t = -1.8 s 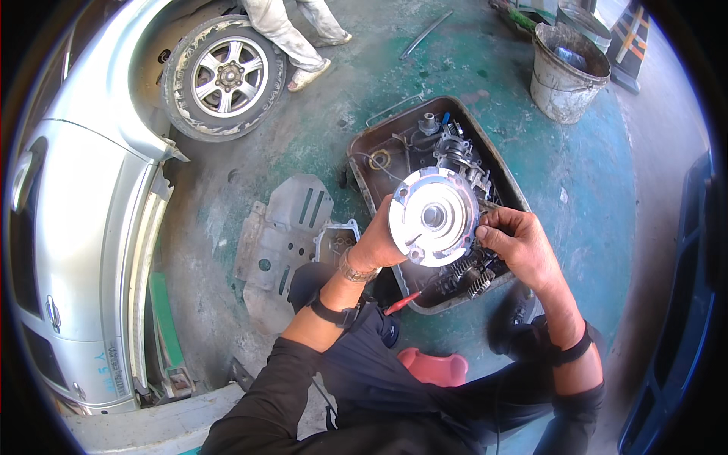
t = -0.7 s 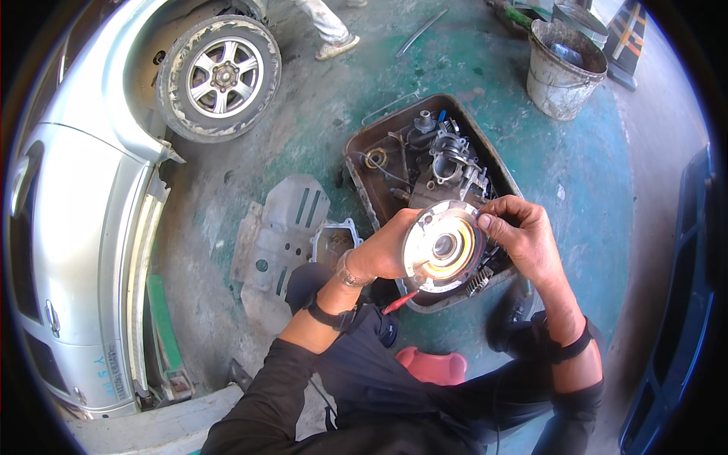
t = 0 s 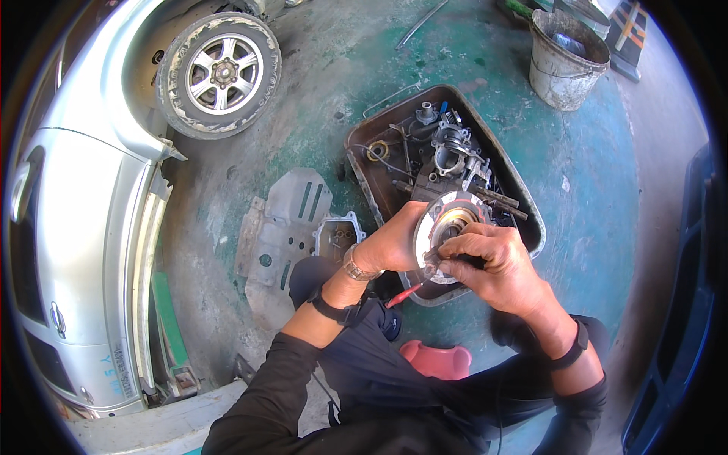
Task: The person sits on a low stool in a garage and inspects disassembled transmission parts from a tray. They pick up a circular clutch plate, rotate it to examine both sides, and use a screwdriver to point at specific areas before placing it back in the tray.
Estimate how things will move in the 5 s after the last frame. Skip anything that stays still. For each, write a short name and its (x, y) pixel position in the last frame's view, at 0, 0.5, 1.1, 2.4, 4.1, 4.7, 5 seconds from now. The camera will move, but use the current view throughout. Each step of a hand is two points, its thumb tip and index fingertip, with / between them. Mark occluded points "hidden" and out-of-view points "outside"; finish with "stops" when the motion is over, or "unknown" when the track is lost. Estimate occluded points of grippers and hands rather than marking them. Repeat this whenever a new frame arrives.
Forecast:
small black screwdriver: (469, 260) (465, 258) (468, 263) (474, 247) hidden hidden hidden
left hand: (453, 265)/(464, 222) (453, 259)/(466, 215) (452, 263)/(466, 225) (455, 256)/(460, 226) (455, 248)/(453, 226) stops
right hand: (447, 266)/(446, 253) (447, 265)/(444, 247) (449, 266)/(444, 252) (451, 252)/(453, 246) (456, 242)/(460, 244) stops

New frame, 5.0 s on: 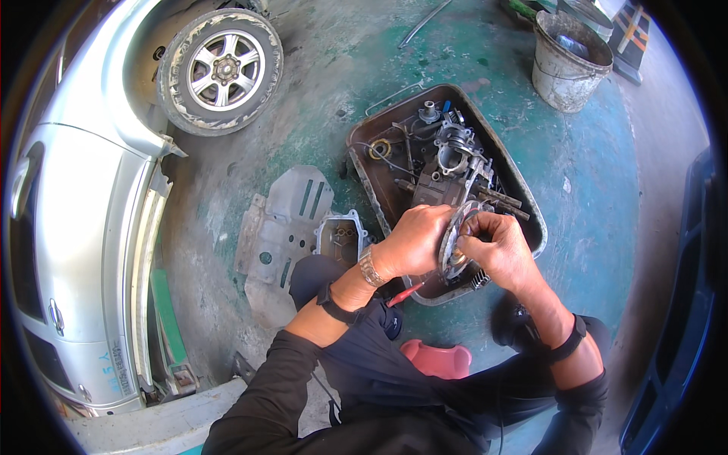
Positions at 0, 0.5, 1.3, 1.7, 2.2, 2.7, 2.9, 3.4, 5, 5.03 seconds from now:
round metal clutch plate with tubular hub: (454, 241) (458, 246) (454, 263) (449, 267) (454, 257) (453, 255) (453, 259) (450, 262) stops
left hand: (462, 252)/(459, 228) (462, 258)/(459, 234) (443, 288)/(465, 243) (426, 286)/(451, 232) (439, 274)/(455, 239) (432, 258)/(443, 229) (431, 266)/(442, 232) (431, 269)/(444, 229) (440, 279)/(461, 252) (440, 281)/(461, 255)
right hand: (463, 245)/(462, 242) (471, 242)/(471, 241) (490, 216)/(486, 210) (476, 226)/(473, 222) (474, 229)/(473, 225) (475, 236)/(477, 238) stops

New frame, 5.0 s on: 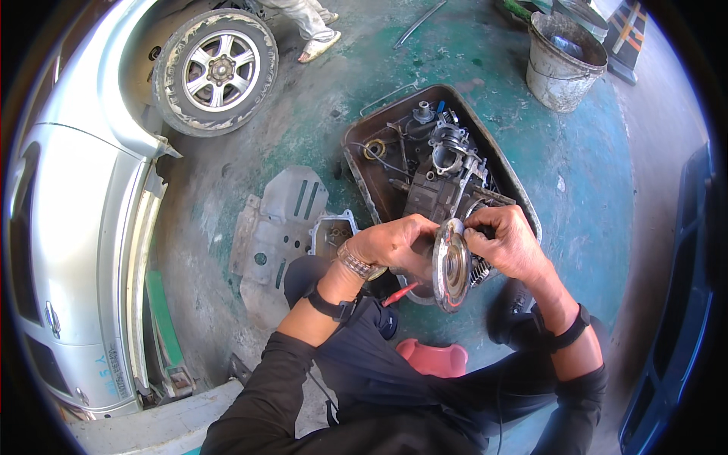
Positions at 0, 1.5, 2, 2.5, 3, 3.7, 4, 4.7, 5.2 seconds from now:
round metal clutch plate with tubular hub: (449, 264) (480, 255) (484, 238) (483, 225) (468, 201) (408, 165) stops
small black screwdriver: hidden hidden hidden hidden (571, 172) (583, 187) (602, 185) (620, 184) (620, 180)
left hand: (435, 279)/(457, 254) (473, 276)/(479, 258) (476, 267)/(481, 245) (480, 250)/(482, 234) (464, 228)/(469, 204) (411, 181)/(425, 164) stops
right hand: (472, 235)/(472, 236) (503, 211)/(499, 211) (510, 201)/(503, 200) (534, 176)/(530, 177) (563, 154)/(557, 154) (592, 153)/(575, 159) (616, 149)/(593, 159) (623, 164)/(615, 161) (620, 164)/(616, 155)

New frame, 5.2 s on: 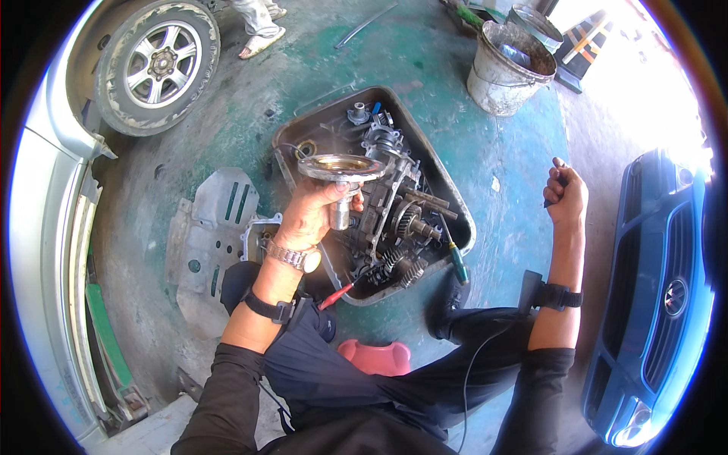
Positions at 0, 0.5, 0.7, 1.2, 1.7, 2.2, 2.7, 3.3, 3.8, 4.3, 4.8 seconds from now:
round metal clutch plate with tubular hub: (341, 171) (338, 169) (339, 169) (339, 169) (338, 169) (335, 169) (327, 169) (362, 196) (400, 231) (404, 240) (400, 247)
small black screwdriver: (559, 182) (553, 182) (553, 181) (544, 181) (536, 184) (529, 185) (522, 181) (515, 185) (522, 193) (518, 194) (510, 194)
left hand: (340, 185)/(355, 170) (343, 184)/(356, 172) (343, 184)/(356, 170) (345, 184)/(357, 173) (344, 182)/(356, 173) (346, 178)/(353, 175) (344, 177)/(345, 177) (376, 213)/(374, 196) (394, 245)/(387, 225) (399, 252)/(390, 233) (398, 258)/(384, 238)
right hand: (560, 168)/(556, 159) (556, 163)/(549, 160) (557, 161)/(547, 159) (547, 165)/(538, 159) (538, 168)/(528, 159) (533, 167)/(524, 163) (525, 168)/(515, 163) (517, 169)/(507, 165) (524, 177)/(514, 172) (521, 180)/(512, 175) (513, 183)/(504, 178)

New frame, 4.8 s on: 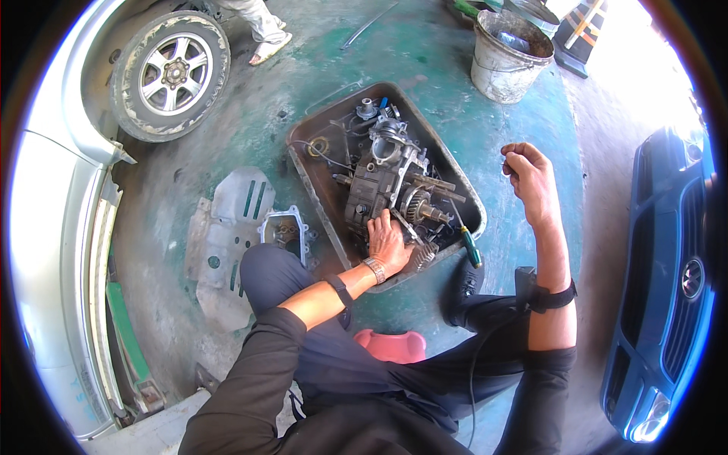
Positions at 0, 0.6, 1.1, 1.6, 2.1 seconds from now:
small black screwdriver: (508, 168) (511, 169) (516, 174) (514, 180) (490, 177)
left hand: (409, 245)/(395, 225) (399, 246)/(385, 224) (325, 162)/(373, 169) (323, 149)/(356, 163) (353, 181)/(364, 192)
right hand: (510, 157)/(502, 154) (512, 156)/(503, 154) (516, 152)/(506, 152) (512, 161)/(502, 158) (487, 167)/(479, 161)

